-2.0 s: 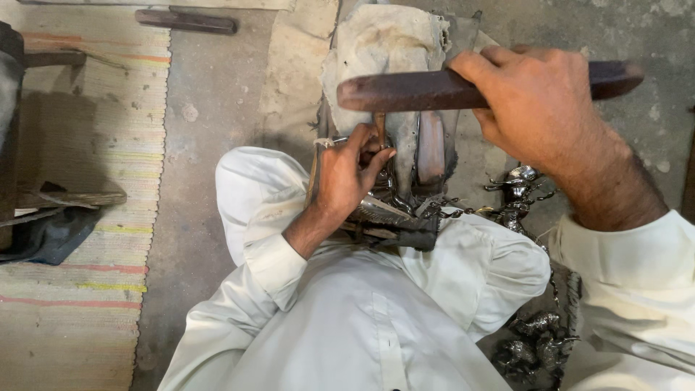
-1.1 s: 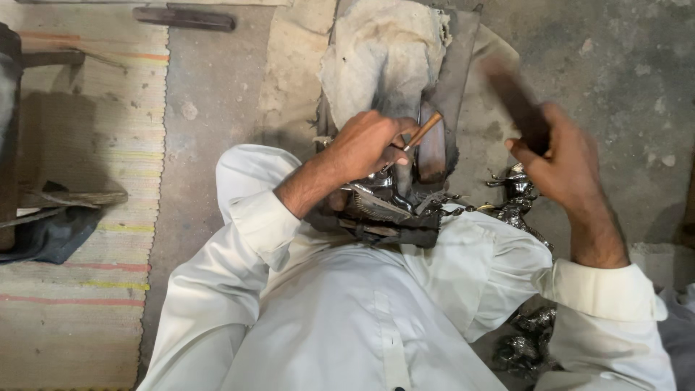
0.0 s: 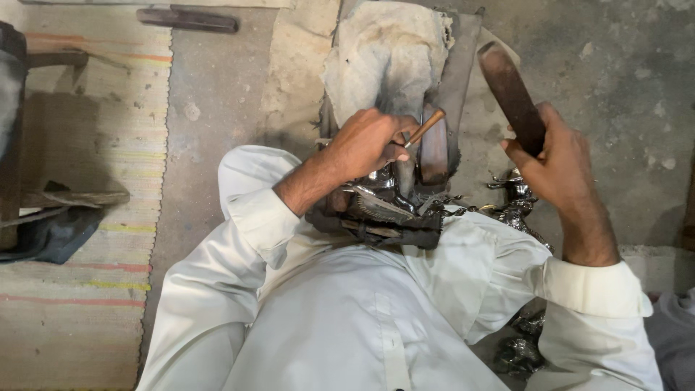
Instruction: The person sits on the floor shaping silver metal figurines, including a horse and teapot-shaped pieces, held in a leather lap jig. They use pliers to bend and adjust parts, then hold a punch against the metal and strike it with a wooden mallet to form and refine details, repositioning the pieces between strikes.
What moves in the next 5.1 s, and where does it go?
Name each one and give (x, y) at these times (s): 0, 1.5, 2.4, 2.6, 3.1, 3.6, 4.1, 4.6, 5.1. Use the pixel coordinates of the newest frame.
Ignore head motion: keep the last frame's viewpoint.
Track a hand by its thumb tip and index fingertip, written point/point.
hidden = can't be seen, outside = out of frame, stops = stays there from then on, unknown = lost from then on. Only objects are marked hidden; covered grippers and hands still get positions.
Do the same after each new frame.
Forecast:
dark wooden mallet stick: (521, 112) (498, 107) (519, 157) (524, 132) (513, 88) (502, 102) (488, 103) (482, 118) (513, 156)
small brown-handled metal punch: (419, 131) (364, 136) (415, 142) (412, 142) (382, 136) (366, 141) (343, 145) (338, 113) (429, 143)
left hand: (409, 158)/(414, 134) (375, 151)/(359, 142) (402, 164)/(408, 141) (403, 165)/(407, 141) (386, 158)/(375, 139) (377, 158)/(360, 146) (373, 160)/(356, 150) (360, 137)/(353, 116) (413, 165)/(428, 137)
right hand: (504, 149)/(519, 131) (477, 116)/(461, 89) (513, 173)/(520, 148) (507, 164)/(518, 139) (490, 108)/(513, 94) (484, 111)/(466, 86) (452, 95)/(439, 81) (485, 146)/(497, 120) (490, 177)/(503, 161)

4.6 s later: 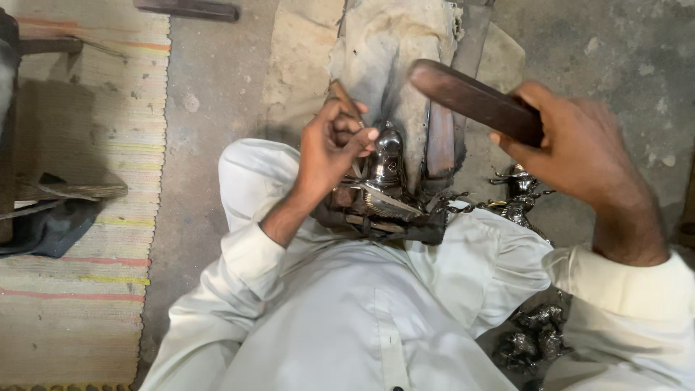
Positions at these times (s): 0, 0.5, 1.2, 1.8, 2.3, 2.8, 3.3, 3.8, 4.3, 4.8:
dark wooden mallet stick: (503, 114) (529, 154) (559, 128) (516, 126) (558, 109) (554, 101) (549, 143) (532, 155) (518, 193) (464, 226)
small brown-handled metal punch: (351, 106) (445, 139) (444, 135) (403, 129) (417, 129) (429, 130) (441, 136) (448, 148) (305, 76) hidden
left hand: (374, 132)/(367, 110) (428, 162)/(445, 133) (429, 157)/(442, 129) (409, 149)/(394, 133) (415, 151)/(411, 129) (424, 155)/(426, 128) (429, 159)/(439, 131) (428, 169)/(445, 149) (313, 98)/(321, 65) (358, 166)/(354, 147)
right hand: (505, 143)/(519, 116) (505, 175)/(518, 158) (523, 158)/(543, 142) (515, 139)/(527, 122) (537, 121)/(532, 88) (539, 130)/(568, 113) (534, 158)/(542, 134) (516, 174)/(532, 156) (488, 193)/(495, 187) (435, 220)/(444, 213)

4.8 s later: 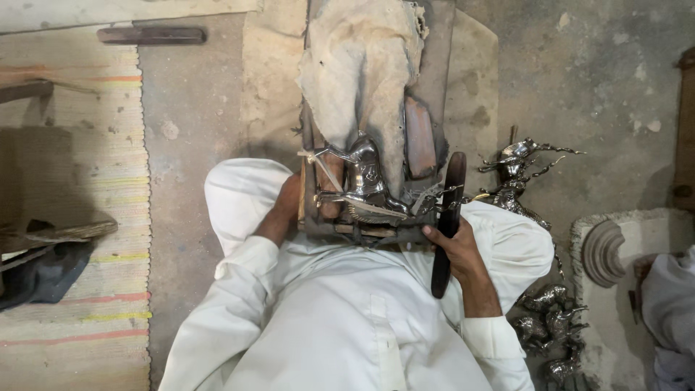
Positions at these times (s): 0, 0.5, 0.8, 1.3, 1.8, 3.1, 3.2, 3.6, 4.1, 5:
dark wooden mallet stick: (448, 225) (431, 222) (424, 219) (455, 217) (474, 196) (493, 122) (489, 119) (489, 132) (500, 156) (494, 140)
small brown-handled metal punch: hidden hidden hidden (253, 136) (332, 102) (394, 117) (395, 118) (402, 123) (413, 138) (401, 125)
left hand: (337, 178)/(332, 159) (324, 176)/(324, 161) (320, 176)/(326, 159) (255, 141)/(264, 124) (344, 132)/(346, 100) (388, 143)/(384, 116) (390, 144)/(390, 115) (393, 151)/(399, 116) (395, 159)/(406, 138) (390, 152)/(392, 124)
right hand: (419, 222)/(428, 214) (401, 221)/(412, 211) (394, 217)/(406, 209) (436, 212)/(436, 209) (461, 199)/(456, 183) (483, 137)/(493, 114) (481, 145)/(496, 122) (481, 150)/(491, 118) (476, 174)/(488, 156) (471, 163)/(490, 154)

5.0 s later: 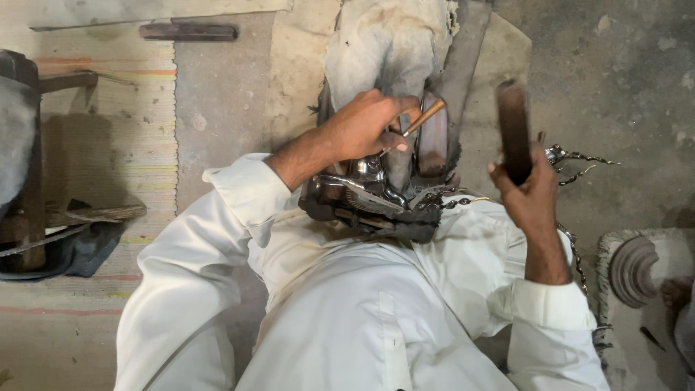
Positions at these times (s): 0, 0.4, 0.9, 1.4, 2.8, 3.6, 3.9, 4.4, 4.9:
dark wooden mallet stick: (516, 141) (525, 120) (511, 112) (516, 127) (496, 139) (533, 88) (506, 133) (506, 175) (507, 183)
small brown-handled metal punch: (418, 122) (414, 119) (412, 117) (423, 133) (416, 129) (415, 124) (418, 128) (425, 156) (417, 138)
left hand: (406, 149)/(409, 121) (402, 148)/(402, 122) (404, 144)/(402, 118) (410, 155)/(415, 133) (402, 152)/(407, 126) (408, 148)/(410, 117) (409, 151)/(413, 122) (405, 173)/(419, 156) (404, 162)/(414, 132)
right hand: (491, 164)/(511, 155) (516, 136)/(519, 108) (492, 130)/(512, 110) (496, 160)/(508, 137) (491, 162)/(505, 137) (501, 126)/(518, 110) (498, 151)/(511, 128) (479, 193)/(496, 175) (479, 197)/(493, 180)

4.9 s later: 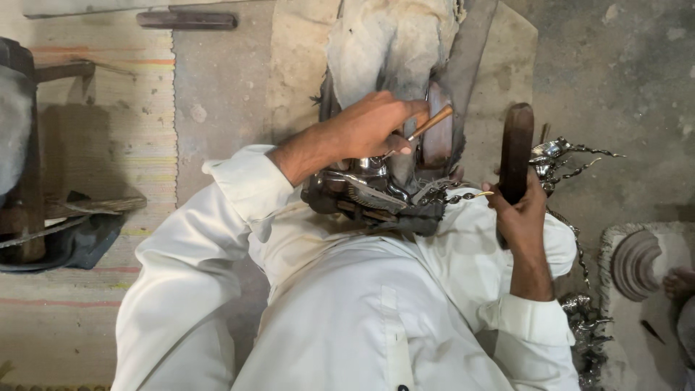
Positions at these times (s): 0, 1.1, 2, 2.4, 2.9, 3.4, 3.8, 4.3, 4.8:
dark wooden mallet stick: (514, 174) (513, 114) (545, 114) (548, 158) (505, 189) (547, 158) (554, 126) (518, 101) (483, 98)
small brown-handled metal punch: (424, 128) (400, 116) (425, 128) (446, 146) (445, 130) (450, 142) (435, 138) (396, 138) (342, 146)
left hand: (409, 153)/(421, 122) (401, 141)/(396, 114) (412, 152)/(423, 119) (424, 162)/(441, 145) (429, 158)/(444, 128) (430, 162)/(451, 136) (421, 158)/(428, 131) (398, 156)/(388, 138) (372, 158)/(356, 150)
right hand: (484, 189)/(499, 171) (507, 136)/(517, 105) (522, 142)/(545, 129) (514, 178)/(536, 156) (494, 212)/(509, 195) (532, 180)/(555, 166) (542, 144)/(567, 129) (520, 117)/(522, 87) (460, 102)/(434, 82)

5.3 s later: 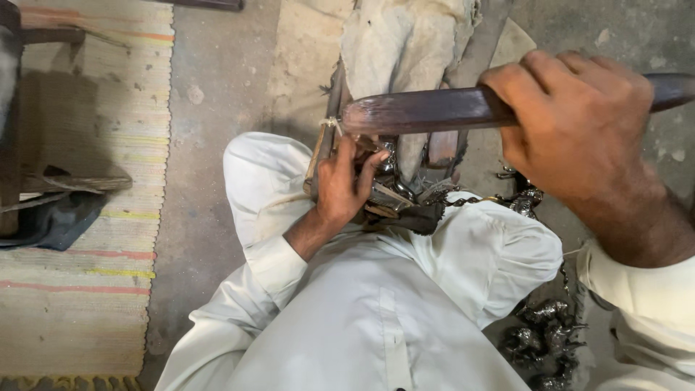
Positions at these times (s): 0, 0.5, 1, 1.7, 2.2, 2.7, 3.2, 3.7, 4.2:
dark wooden mallet stick: (519, 104) (523, 125) (579, 124) (539, 120) (487, 67) (522, 95) (519, 149) (548, 165) (549, 113)
small brown-handled metal punch: (361, 141) (348, 124) (433, 138) (394, 134) (362, 139) (388, 133) (424, 134) (429, 144) (390, 134)
left hand: (381, 152)/(364, 142) (371, 138)/(355, 127) (421, 157)/(430, 133) (393, 153)/(387, 130) (380, 150)/(363, 137) (386, 155)/(384, 126) (415, 156)/(419, 130) (412, 160)/(423, 138) (395, 154)/(383, 130)
right hand: (511, 103)/(498, 82) (517, 144)/(509, 112) (538, 141)/(565, 132) (523, 137)/(516, 106) (495, 77)/(499, 53) (512, 113)/(506, 73) (506, 175)/(527, 156) (544, 174)/(550, 157) (535, 133)/(523, 100)

